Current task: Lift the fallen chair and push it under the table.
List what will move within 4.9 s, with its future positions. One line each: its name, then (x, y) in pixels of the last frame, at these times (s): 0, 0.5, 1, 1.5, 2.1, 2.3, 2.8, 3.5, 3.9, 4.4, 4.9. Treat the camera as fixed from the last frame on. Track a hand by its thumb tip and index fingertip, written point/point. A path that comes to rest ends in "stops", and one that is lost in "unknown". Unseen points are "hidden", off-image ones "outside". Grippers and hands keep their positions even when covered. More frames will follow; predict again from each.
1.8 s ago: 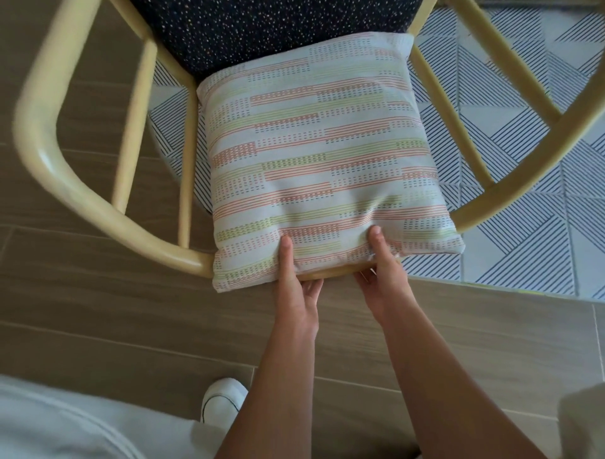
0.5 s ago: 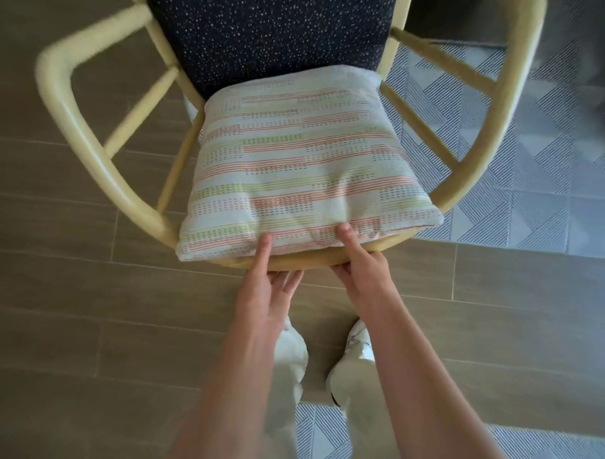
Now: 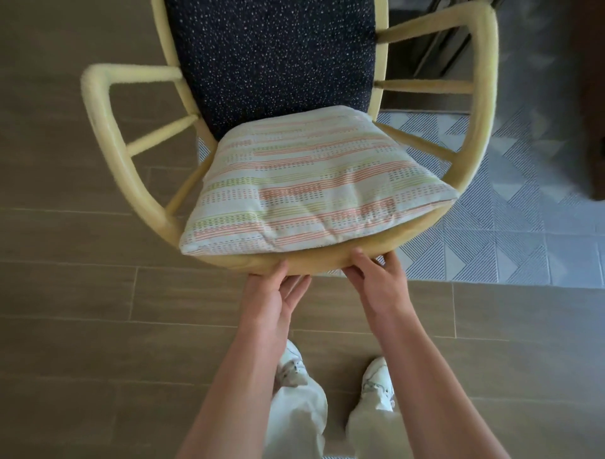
wooden armchair with black seat and striped cushion: (288, 128) (286, 62) (280, 5) (280, 12) (278, 26) (278, 43) (280, 49) (284, 1) outside (275, 10) (275, 10)
left hand: (288, 262)/(285, 251) (264, 162)/(259, 165) (235, 12)/(224, 34) (236, 31)/(231, 45) (219, 56)/(219, 61) (201, 72)/(204, 78) (177, 56)/(182, 61) outside outside unknown
right hand: (352, 250)/(357, 238) (346, 151)/(355, 142) outside/(339, 16) (327, 22)/(334, 25) (304, 48)/(319, 59) (289, 70)/(310, 83) (274, 61)/(298, 69) outside outside unknown

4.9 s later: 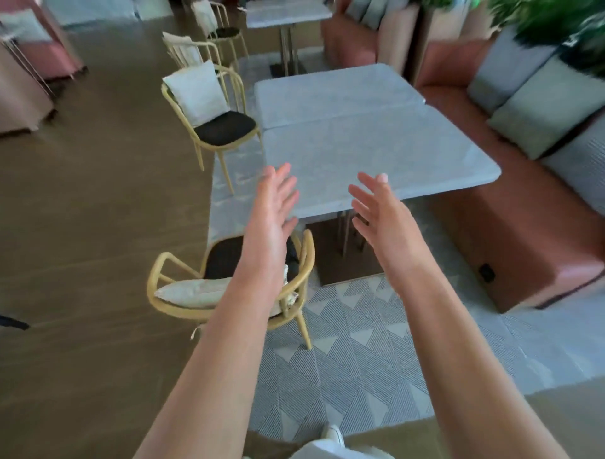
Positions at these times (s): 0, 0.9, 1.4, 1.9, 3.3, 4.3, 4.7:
left hand: (268, 170)/(292, 164) (102, 102)/(153, 98) outside outside outside outside outside
right hand: (378, 173)/(356, 172) (256, 113)/(248, 117) (51, 115)/(80, 121) outside outside outside outside/(7, 42)

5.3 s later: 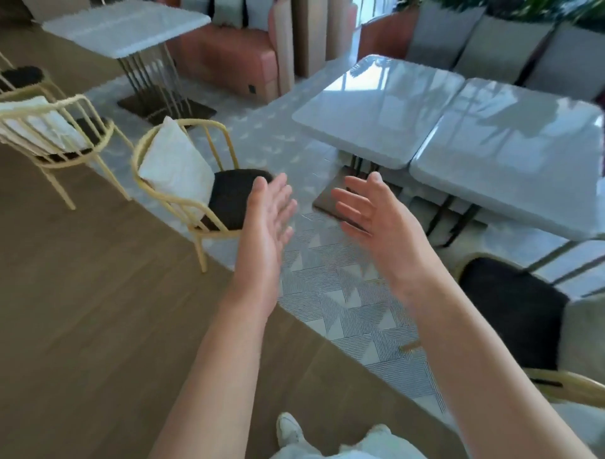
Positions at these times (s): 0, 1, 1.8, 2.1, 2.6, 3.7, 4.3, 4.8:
wooden armchair with black seat and striped cushion: (539, 331) (539, 331) (539, 331) (539, 331) (539, 331) (552, 322) (530, 329) (484, 327)
left hand: (260, 178)/(286, 171) (592, 151)/(582, 162) outside outside outside outside (602, 398)/outside (482, 351)/(486, 358)
right hand: (368, 175)/(341, 178) outside outside outside outside outside outside outside

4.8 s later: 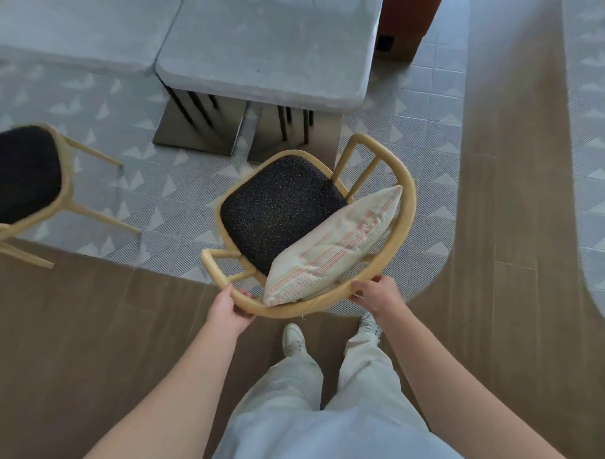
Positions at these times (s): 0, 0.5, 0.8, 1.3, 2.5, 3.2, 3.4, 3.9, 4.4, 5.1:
wooden armchair with black seat and striped cushion: (307, 229) (291, 233) (291, 235) (297, 232) (246, 243) (196, 254) (197, 252) (207, 242) (235, 216) (216, 221)
left hand: (235, 283)/(244, 287) (222, 295)/(222, 294) (243, 304)/(250, 304) (326, 291)/(333, 292) (237, 311)/(240, 312) (164, 316)/(170, 317) (163, 314)/(170, 314) (171, 306)/(177, 300) (189, 266)/(195, 262) (153, 263)/(163, 265)
right hand: (350, 287)/(357, 279) (331, 291)/(334, 287) (353, 277)/(350, 276) (379, 244)/(375, 245) (311, 279)/(316, 272) (243, 303)/(253, 301) (258, 292)/(262, 296) (273, 272)/(277, 281) (291, 260)/(291, 268) (270, 270)/(272, 275)

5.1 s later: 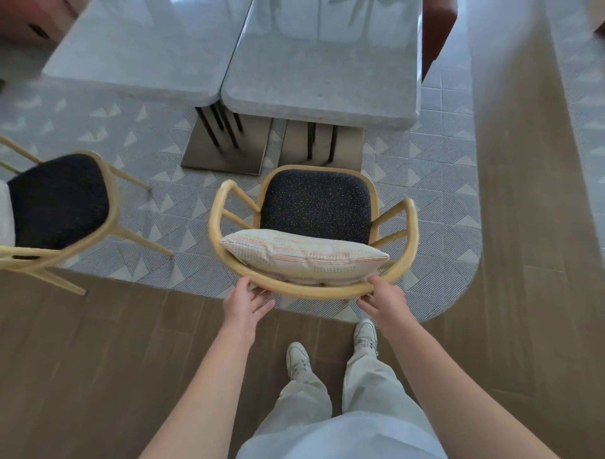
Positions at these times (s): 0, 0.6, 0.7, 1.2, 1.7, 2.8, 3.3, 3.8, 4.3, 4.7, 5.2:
wooden armchair with black seat and striped cushion: (314, 233) (303, 221) stops
wooden armchair with black seat and pale striped cushion: (52, 210) (52, 210) (52, 210) (52, 210) (52, 210) (52, 210) (52, 210) (52, 210) (52, 210) (52, 210) (38, 209)
left hand: (253, 276)/(258, 278) (155, 215)/(184, 198) (112, 197)/(155, 177) outside outside outside outside outside outside outside outside
right hand: (367, 277)/(366, 282) (297, 195)/(293, 195) (279, 166)/(273, 168) (77, 136)/(82, 147) outside outside outside outside outside outside outside

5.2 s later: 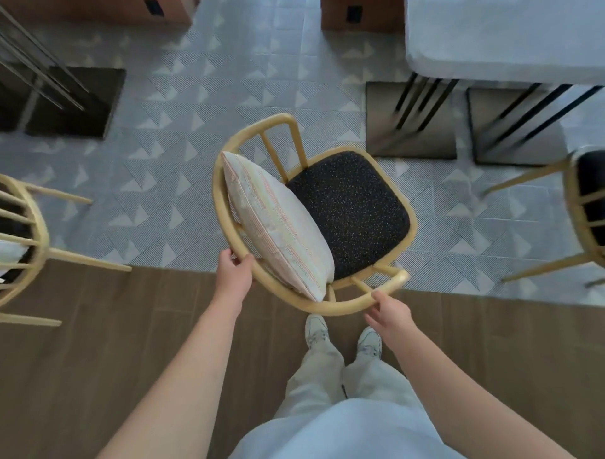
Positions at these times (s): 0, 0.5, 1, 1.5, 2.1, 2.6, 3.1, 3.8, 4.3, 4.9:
wooden armchair with black seat and pale striped cushion: (314, 218) (313, 218) (350, 228) (418, 221) (441, 219) (445, 219) (494, 205) (559, 205) (600, 210) outside
left hand: (249, 254)/(239, 248) (252, 258)/(243, 250) (323, 289)/(311, 281) (446, 288)/(434, 290) (449, 281)/(438, 288) (404, 263)/(388, 257) (463, 255)/(442, 250) (518, 263)/(503, 260) (554, 261)/(522, 262) outside
right hand: (369, 293)/(371, 296) (363, 295)/(359, 289) (441, 285)/(437, 286) (549, 239)/(545, 243) (563, 242)/(554, 243) (545, 258)/(538, 264) outside/(602, 237) outside outside outside

